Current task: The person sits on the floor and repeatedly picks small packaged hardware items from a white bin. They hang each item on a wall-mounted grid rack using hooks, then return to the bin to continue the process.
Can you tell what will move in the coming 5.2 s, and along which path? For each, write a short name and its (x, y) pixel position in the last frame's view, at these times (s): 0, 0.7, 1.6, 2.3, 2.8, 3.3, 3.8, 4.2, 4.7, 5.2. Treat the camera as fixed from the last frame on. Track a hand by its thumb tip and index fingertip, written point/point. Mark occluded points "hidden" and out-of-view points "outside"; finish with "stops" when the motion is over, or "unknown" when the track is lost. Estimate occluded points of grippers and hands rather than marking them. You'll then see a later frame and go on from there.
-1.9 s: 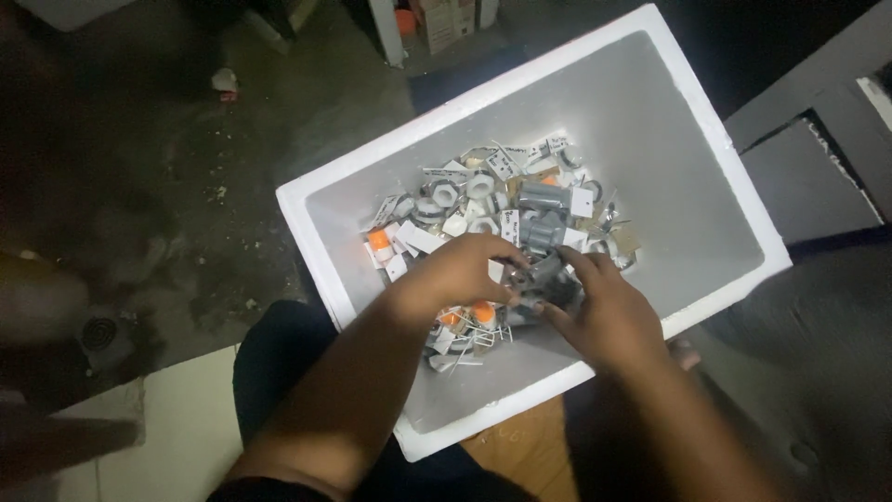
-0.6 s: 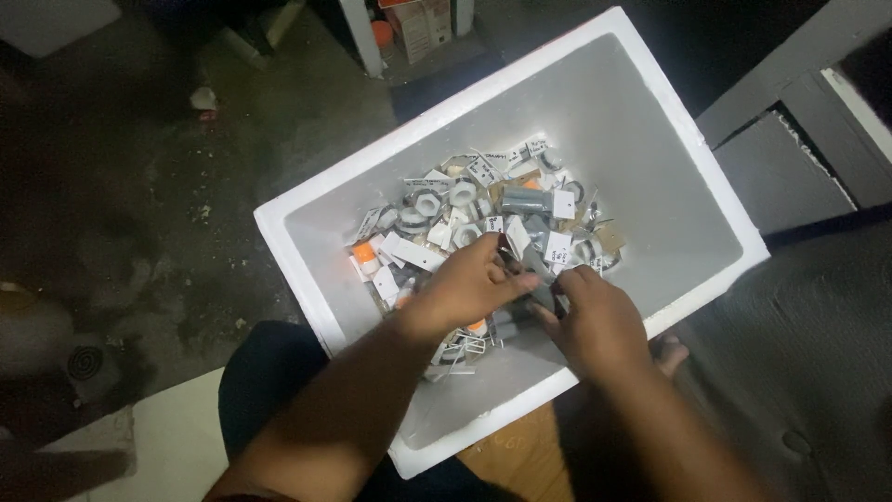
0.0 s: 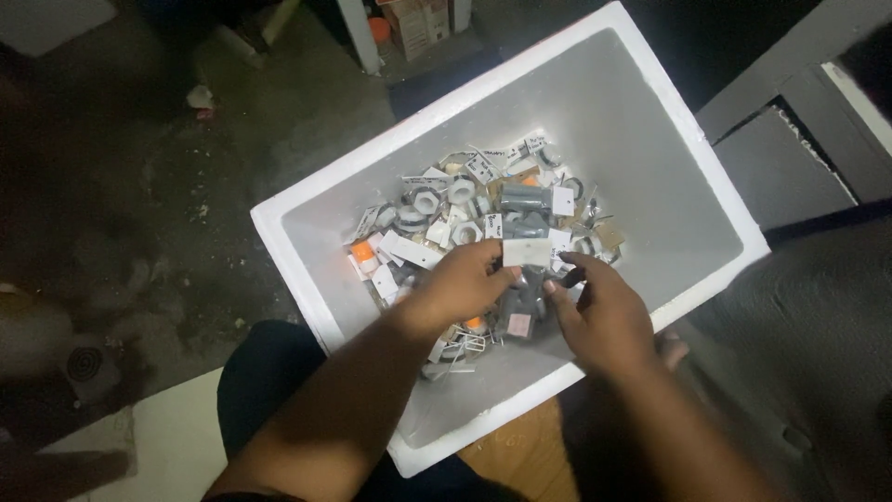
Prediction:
packet of grey fittings with pink price label: (524, 289) (529, 295) (568, 276) (573, 275) (568, 277) (569, 278) (565, 278) (568, 279) stops
clear packet of grey fittings with white card: hidden hidden hidden hidden hidden hidden hidden (429, 213) (494, 221) (507, 224)
left hand: (517, 273)/(518, 262) (520, 269)/(521, 265) (487, 308)/(488, 273) (438, 277)/(429, 243) (479, 301)/(493, 246) (439, 271)/(401, 237) (422, 249)/(415, 258) (442, 212)/(423, 211) (475, 221)/(452, 207) (422, 246)/(411, 241)
right hand: (555, 286)/(566, 261) (539, 298)/(548, 288) (573, 279)/(589, 291) (580, 271)/(594, 283) (577, 273)/(587, 281) (579, 275)/(589, 276) (573, 281)/(593, 294) (575, 279)/(594, 291) (576, 281)/(597, 295) (585, 284)/(592, 287)

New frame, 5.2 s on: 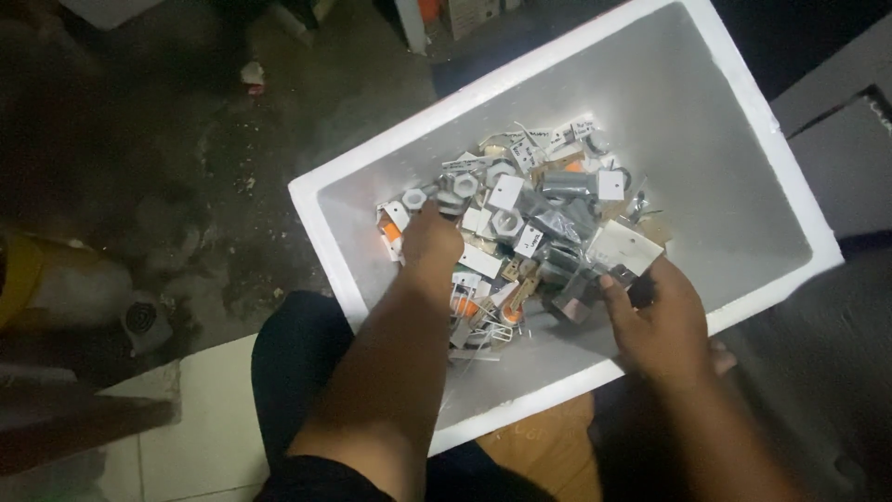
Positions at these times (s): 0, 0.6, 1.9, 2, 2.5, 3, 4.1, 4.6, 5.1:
packet of grey fittings with pink price label: (602, 272) (594, 270) (777, 345) (848, 372) outside hidden hidden hidden hidden
left hand: (450, 225)/(439, 219) (455, 224)/(443, 216) (735, 431)/(729, 346) (786, 459)/(792, 379) outside unknown
right hand: (616, 274)/(624, 278) (609, 270)/(622, 276) (872, 321)/(850, 318) outside unknown

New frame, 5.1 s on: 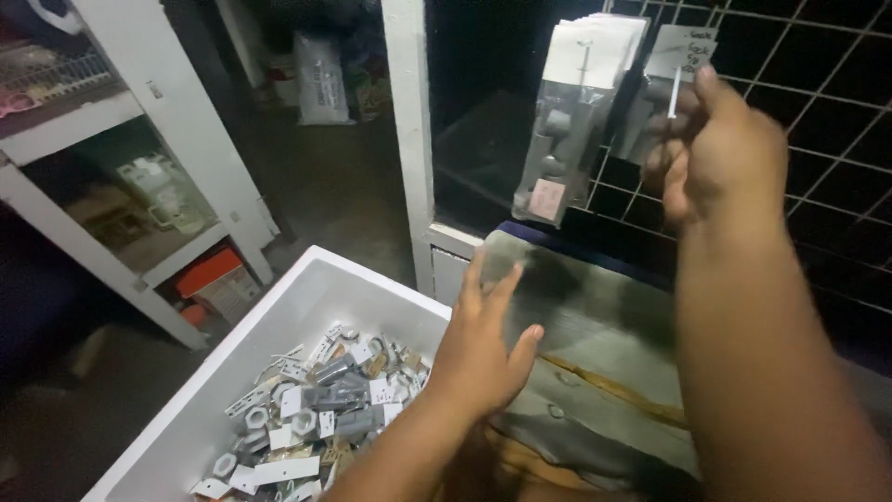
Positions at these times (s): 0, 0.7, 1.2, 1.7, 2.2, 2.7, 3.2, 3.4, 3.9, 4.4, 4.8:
white hook holding grey socket packets: (666, 95) (669, 73) (759, 104) (754, 104) (778, 101) (784, 113) hidden hidden hidden hidden hidden
left hand: (537, 331)/(521, 269) (543, 408)/(531, 365) (544, 410)/(531, 364) (573, 414)/(565, 363) (559, 415)/(550, 369) (548, 416)/(541, 373) (532, 420)/(533, 368) (491, 426)/(495, 378) (338, 433)/(346, 416) (351, 471)/(356, 471) (341, 451)/(343, 451)
right hand: (709, 74)/(680, 83) (701, 31)/(671, 54) (788, 53)/(774, 64) (798, 49)/(790, 71) (841, 57)/(836, 70) (840, 77)/(829, 94) unknown

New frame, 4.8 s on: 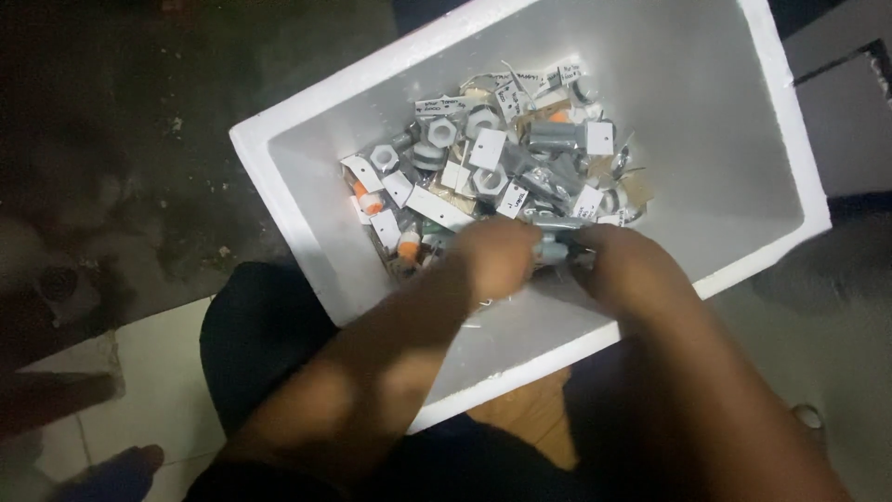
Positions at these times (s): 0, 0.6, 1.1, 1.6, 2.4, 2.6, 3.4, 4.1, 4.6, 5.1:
white wire display hook: hidden hidden hidden hidden hidden hidden hidden hidden (576, 222) (639, 230)
long white wire display hook: hidden (554, 223) (572, 221) (596, 209) (617, 208) (648, 221) (621, 218) (588, 214) stops
packet of grey pipe couplings with handwritten card: (552, 251) (528, 265) stops
left hand: (524, 262)/(521, 257) (515, 226)/(506, 231) (524, 146)/(522, 164) (527, 169)/(530, 153) (501, 154)/(492, 158) (509, 148)/(524, 178) (504, 268)/(498, 267) (475, 308)/(467, 310) (565, 248)/(575, 227) (587, 260)/(605, 245)
right hand: (575, 263)/(568, 238) (591, 227)/(593, 219) (587, 233)/(587, 243) (613, 219)/(602, 232) (633, 217)/(639, 206) (649, 218)/(649, 205) (588, 273)/(574, 252) (588, 216)/(587, 195) (596, 211)/(594, 195) (668, 238)/(722, 205)

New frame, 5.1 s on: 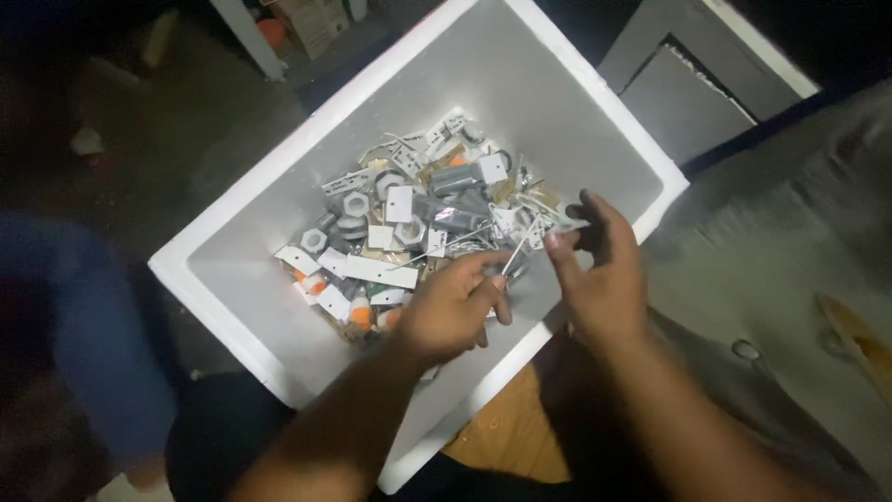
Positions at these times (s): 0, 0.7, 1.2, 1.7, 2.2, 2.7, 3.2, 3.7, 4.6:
white wire display hook: (527, 240) (718, 312) outside hidden hidden hidden hidden hidden hidden
left hand: (493, 278)/(509, 261) (641, 403)/(663, 320) outside/(790, 428) outside unknown
right hand: (549, 239)/(584, 199) (667, 339)/(680, 306) outside unknown

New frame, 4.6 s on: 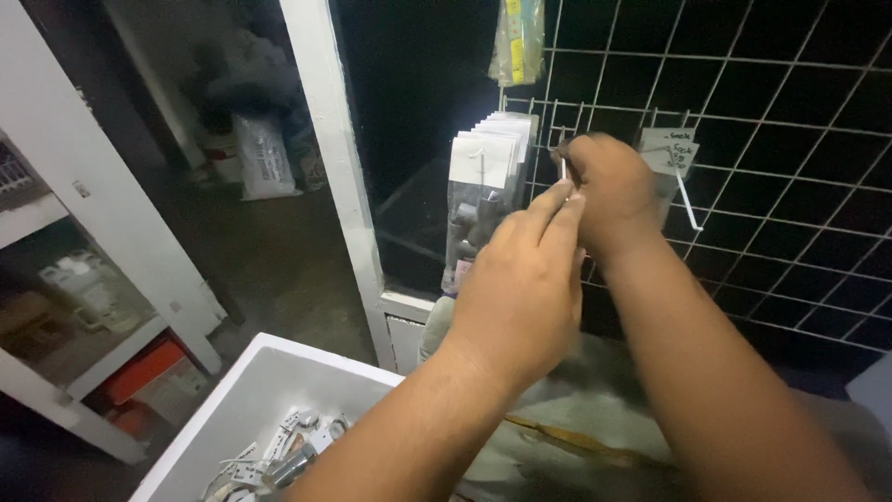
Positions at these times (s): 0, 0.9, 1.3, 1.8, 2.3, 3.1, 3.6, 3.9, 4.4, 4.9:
left hand: (574, 256)/(577, 194) (564, 307)/(566, 244) (555, 334)/(552, 274) (565, 354)/(561, 293) (562, 356)/(560, 306) (502, 239)/(493, 181) (437, 382)/(452, 358) (355, 488)/(369, 458) outside outside
right hand: (558, 170)/(562, 173) (563, 239)/(570, 222) (559, 208)/(578, 182) (556, 226)/(578, 196) (561, 253)/(569, 249) (530, 271)/(539, 260) (459, 379)/(466, 372) (377, 475)/(385, 467) outside outside

